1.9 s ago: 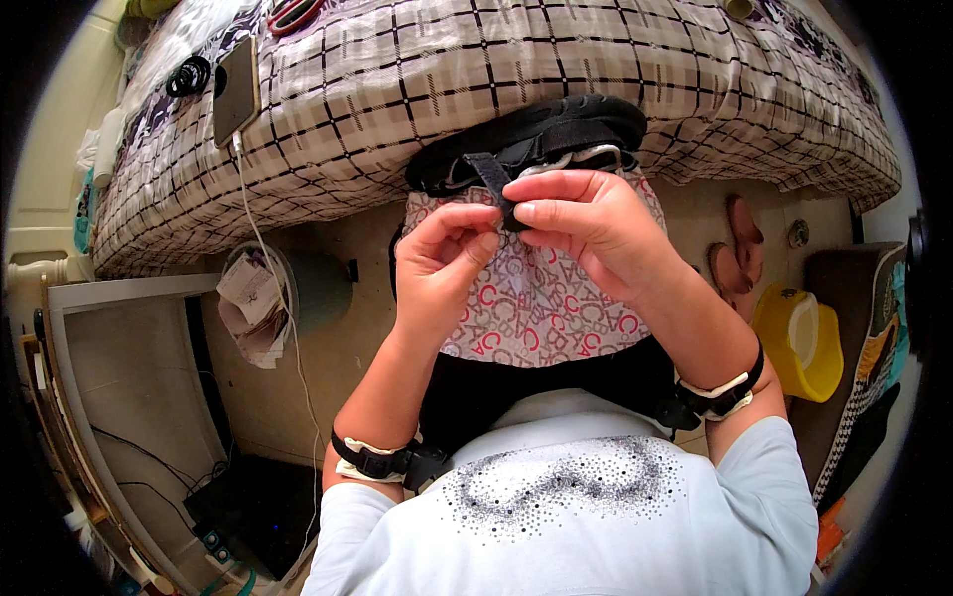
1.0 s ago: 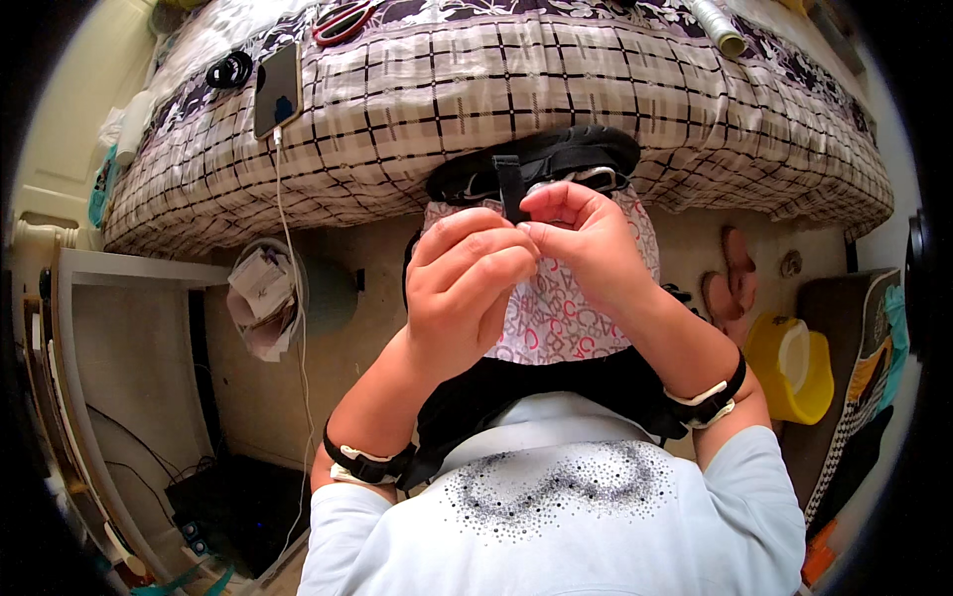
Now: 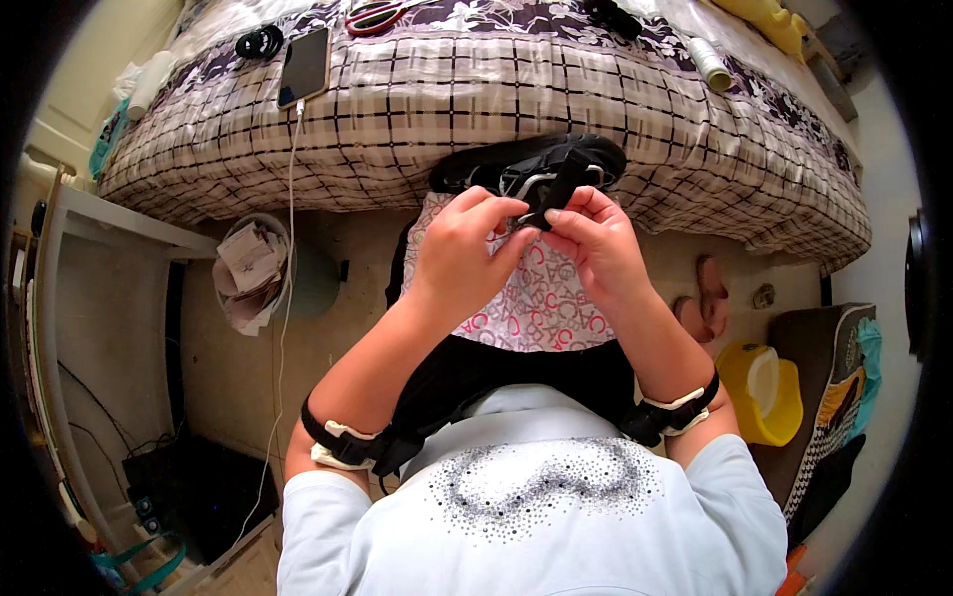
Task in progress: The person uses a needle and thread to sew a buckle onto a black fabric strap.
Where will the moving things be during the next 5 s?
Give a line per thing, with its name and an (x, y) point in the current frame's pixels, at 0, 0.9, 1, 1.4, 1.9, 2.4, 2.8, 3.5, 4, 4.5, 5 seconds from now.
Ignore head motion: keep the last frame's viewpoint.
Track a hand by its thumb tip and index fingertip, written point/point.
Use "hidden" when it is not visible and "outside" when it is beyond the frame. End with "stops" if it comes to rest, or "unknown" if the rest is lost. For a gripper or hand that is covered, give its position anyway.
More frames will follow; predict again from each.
sewing needle with black thread: (524, 222) (317, 297) (407, 255) (543, 219) (518, 247) (528, 227) (506, 196) (531, 248) (415, 319) (337, 256) (505, 250)
left hand: (520, 233)/(517, 213) (330, 327)/(326, 320) (406, 274)/(396, 260) (532, 222)/(530, 217) (514, 258)/(508, 253) (519, 234)/(520, 225) (493, 199)/(491, 196) (523, 262)/(521, 254) (410, 331)/(400, 323) (326, 256)/(329, 253) (472, 245)/(484, 237)
right hand: (554, 211)/(565, 198) (571, 214)/(589, 211) (569, 217)/(585, 212) (568, 214)/(581, 213) (554, 215)/(568, 216) (549, 244)/(552, 233) (548, 244)/(551, 236) (548, 241)/(553, 226) (563, 226)/(570, 214) (561, 224)/(563, 220) (555, 238)/(553, 232)

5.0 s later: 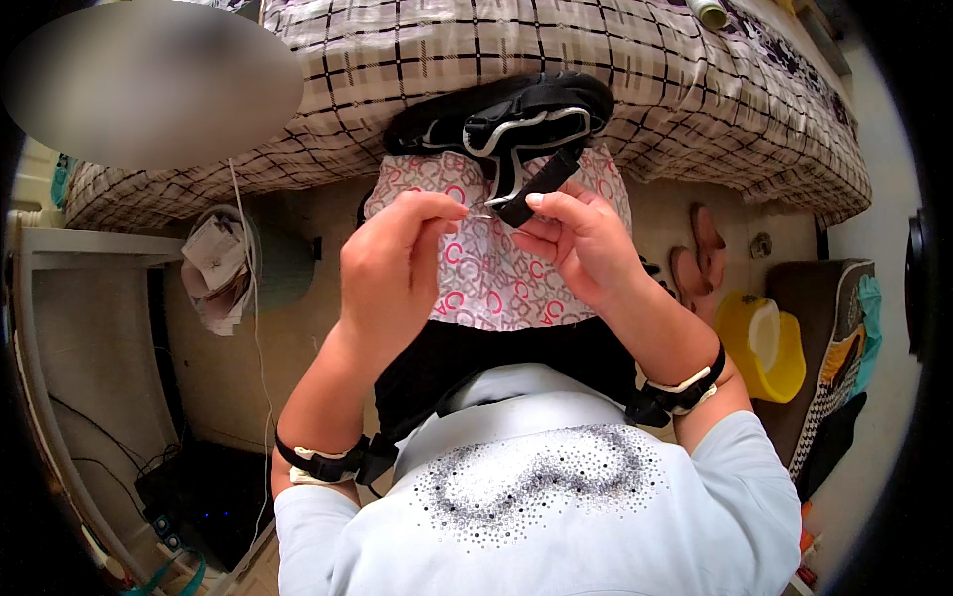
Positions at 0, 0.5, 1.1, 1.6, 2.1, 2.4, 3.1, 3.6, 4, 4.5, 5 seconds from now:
sewing needle with black thread: (475, 216) (500, 219) (500, 218) (498, 218) (507, 230) (500, 228) (499, 238) (502, 243) (509, 239) (331, 180) (468, 236)
left hand: (434, 214)/(447, 203) (479, 235)/(494, 218) (481, 234)/(494, 216) (478, 233)/(494, 215) (494, 238)/(492, 236) (494, 237)/(490, 238) (499, 255)/(496, 242) (482, 252)/(483, 217) (497, 244)/(498, 233) (290, 191)/(306, 184) (434, 238)/(453, 222)
right hand: (536, 195)/(532, 189) (531, 194)/(540, 197) (531, 195)/(540, 198) (528, 199)/(536, 191) (526, 232)/(526, 217) (518, 246)/(514, 235) (514, 261)/(517, 252) (524, 272)/(518, 262) (523, 272)/(520, 266) (524, 279)/(536, 281) (530, 278)/(547, 281)

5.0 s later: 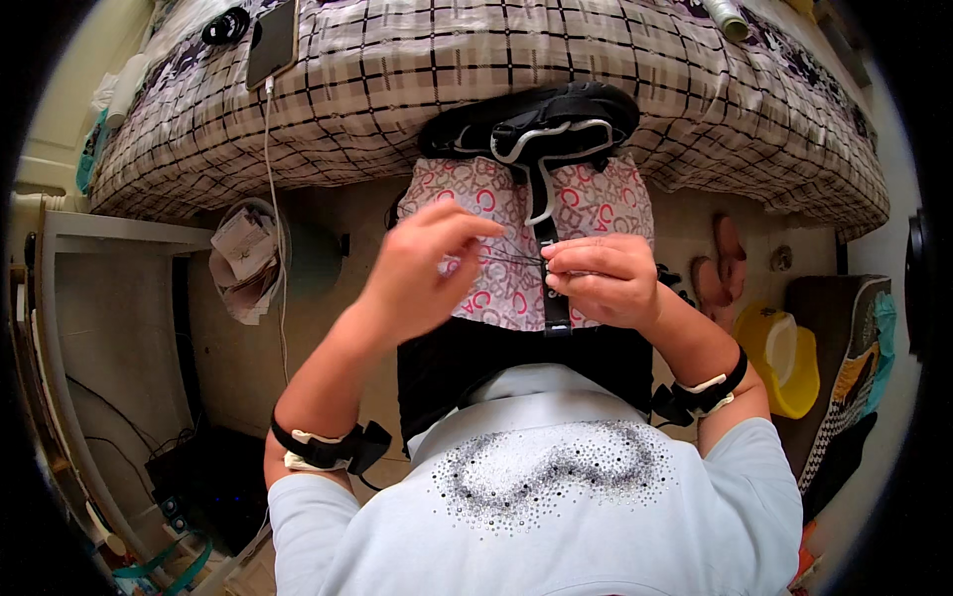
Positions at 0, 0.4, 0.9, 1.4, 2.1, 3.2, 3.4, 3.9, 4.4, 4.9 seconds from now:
sewing needle with black thread: (496, 238) (505, 238) (417, 205) (438, 190) (402, 173) (527, 244) (528, 244) (535, 243) (523, 221) (526, 215)
left hand: (464, 240)/(482, 225) (483, 232)/(488, 224) (410, 213)/(408, 201) (431, 196)/(430, 192) (372, 182)/(391, 181) (493, 259)/(524, 245) (495, 260)/(523, 246) (505, 235)/(526, 232) (512, 217)/(517, 213) (524, 221)/(526, 215)
right hand: (554, 281)/(569, 284) (553, 283)/(568, 283) (557, 283)/(568, 285) (557, 282)/(570, 286) (566, 286)/(569, 287) (569, 296)/(567, 289) (569, 296)/(567, 288) (565, 263)/(560, 265) (552, 231)/(536, 199) (550, 216)/(535, 192)

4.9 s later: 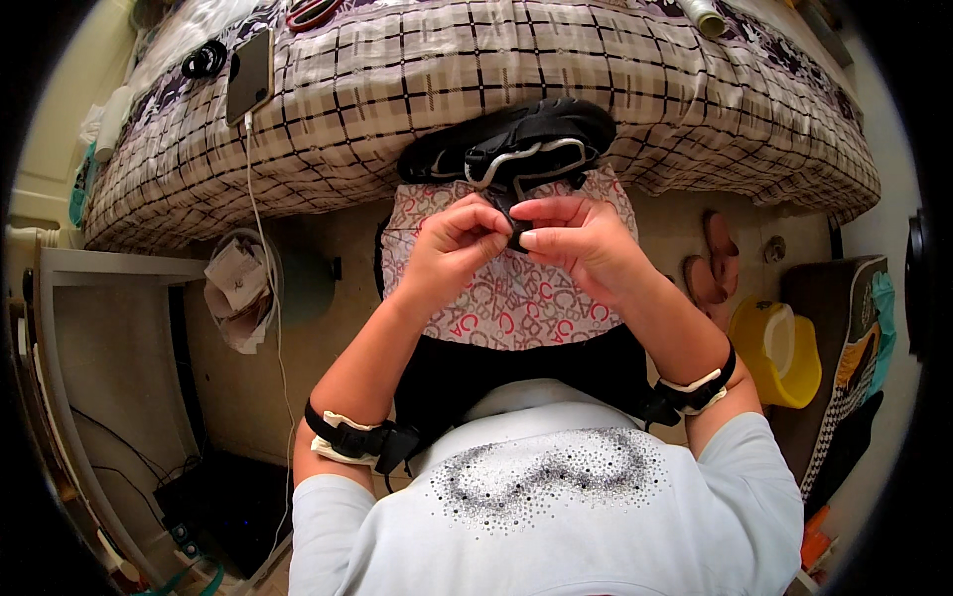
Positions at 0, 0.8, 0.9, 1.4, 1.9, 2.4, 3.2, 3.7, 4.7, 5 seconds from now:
sewing needle with black thread: (508, 235) (510, 239) (513, 246) (258, 250) (524, 241) (409, 309) (539, 222) (379, 377) (535, 246) (538, 243)
left hand: (506, 241)/(507, 236) (498, 244)/(501, 233) (498, 243)/(502, 239) (253, 245)/(257, 244) (509, 252)/(512, 232) (397, 318)/(398, 316) (525, 231)/(529, 222) (374, 381)/(366, 373) (509, 254)/(523, 243) (533, 262)/(534, 251)
right hand: (530, 237)/(514, 213) (515, 247)/(507, 217) (513, 247)/(505, 218) (549, 233)/(549, 202) (546, 239)/(547, 209) (564, 220)/(569, 191) (551, 225)/(556, 195) (561, 212)/(564, 181) (559, 217)/(553, 195) (555, 219)/(550, 196)

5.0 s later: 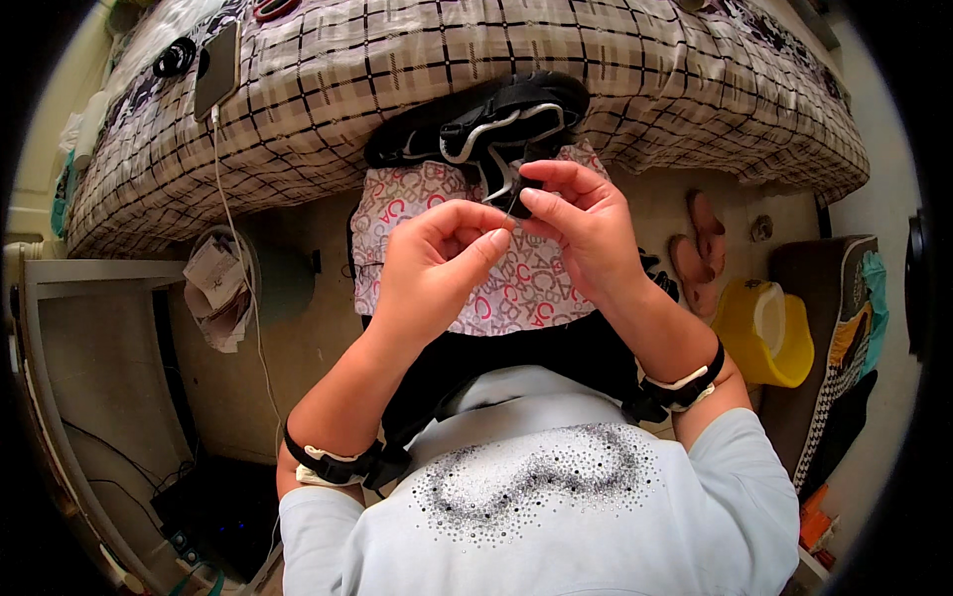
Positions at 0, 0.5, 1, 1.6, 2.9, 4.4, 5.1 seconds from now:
sewing needle with black thread: (511, 221) (511, 216) (514, 211) (472, 227) (443, 227) (290, 195) (472, 251)
left hand: (506, 240)/(507, 229) (508, 232)/(515, 220) (509, 233)/(516, 225) (471, 242)/(471, 228) (406, 237)/(426, 219) (291, 195)/(290, 195) (430, 255)/(447, 247)
right hand: (528, 194)/(522, 171) (526, 199)/(524, 171) (526, 211)/(543, 203) (533, 269)/(557, 267) (546, 295)/(558, 286) stops

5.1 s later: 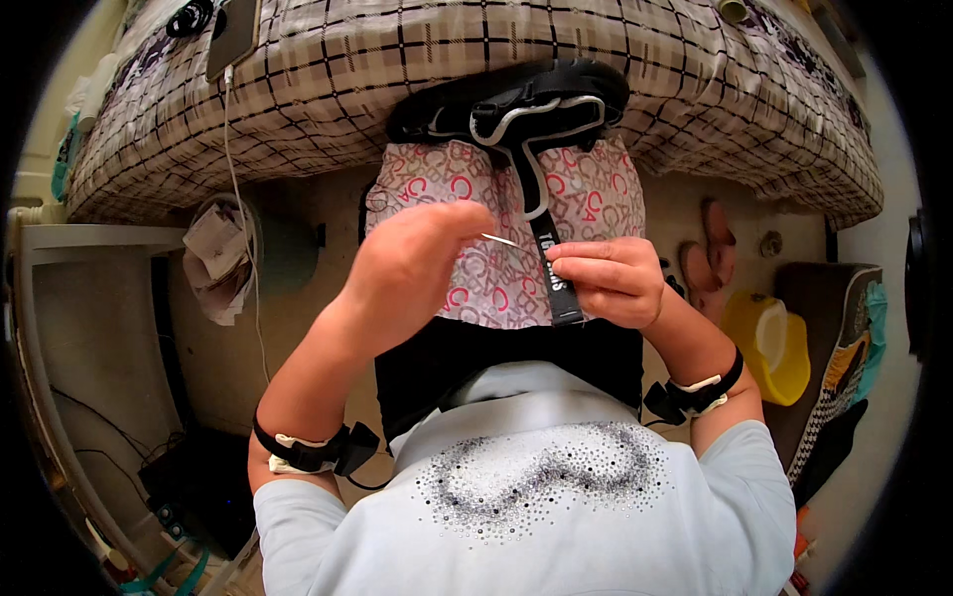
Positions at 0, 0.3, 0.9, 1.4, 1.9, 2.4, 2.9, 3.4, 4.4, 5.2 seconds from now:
sewing needle with black thread: (499, 240) (528, 237) (533, 241) (533, 226) (519, 203) (518, 205) (510, 204) (521, 265) (544, 205) (284, 261)
left hand: (453, 239)/(473, 232) (495, 260)/(523, 246) (494, 266)/(528, 249) (510, 217)/(525, 213) (510, 210)/(513, 203) (510, 214)/(511, 201) (500, 212)/(499, 183) (508, 249)/(502, 247) (539, 220)/(534, 201) (300, 277)/(298, 278)
right hand: (569, 298)/(581, 287) (572, 297)/(570, 282) (571, 301)/(573, 287) (558, 241)/(545, 215) (542, 211)/(526, 182) (541, 207)/(526, 181) (534, 212)/(527, 186) (530, 207)/(526, 179) (563, 199)/(562, 170) (559, 205)/(562, 177)

